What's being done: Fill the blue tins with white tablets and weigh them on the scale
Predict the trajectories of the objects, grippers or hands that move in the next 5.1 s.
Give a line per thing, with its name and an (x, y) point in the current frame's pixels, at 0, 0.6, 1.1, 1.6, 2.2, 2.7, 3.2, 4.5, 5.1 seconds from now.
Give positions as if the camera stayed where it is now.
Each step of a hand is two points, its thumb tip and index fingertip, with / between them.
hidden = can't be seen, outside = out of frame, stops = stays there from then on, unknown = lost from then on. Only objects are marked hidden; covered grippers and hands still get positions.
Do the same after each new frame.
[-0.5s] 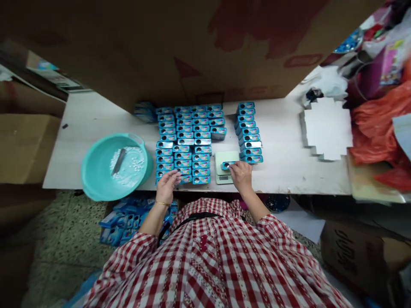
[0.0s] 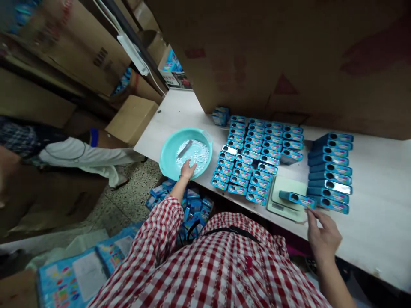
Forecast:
handful of white tablets: hidden (206, 153) (197, 160) (226, 181) (273, 214) (267, 210) (261, 214) (266, 211) (253, 212)
left hand: (198, 164)/(192, 159) (210, 152)/(208, 152) (195, 152)/(197, 157) (257, 201)/(268, 202) (273, 204)/(279, 206) (269, 202)/(277, 204) (265, 205)/(275, 207) (265, 201)/(274, 202) (255, 204)/(262, 201)
right hand: (310, 213)/(309, 209) (315, 258)/(313, 252) (288, 230)/(283, 225) unknown

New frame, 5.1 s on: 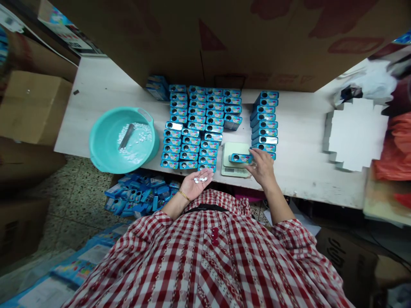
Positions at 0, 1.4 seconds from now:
blue tin: (241, 158) (261, 155)
right hand: (247, 164)/(249, 151) (261, 159)/(260, 157)

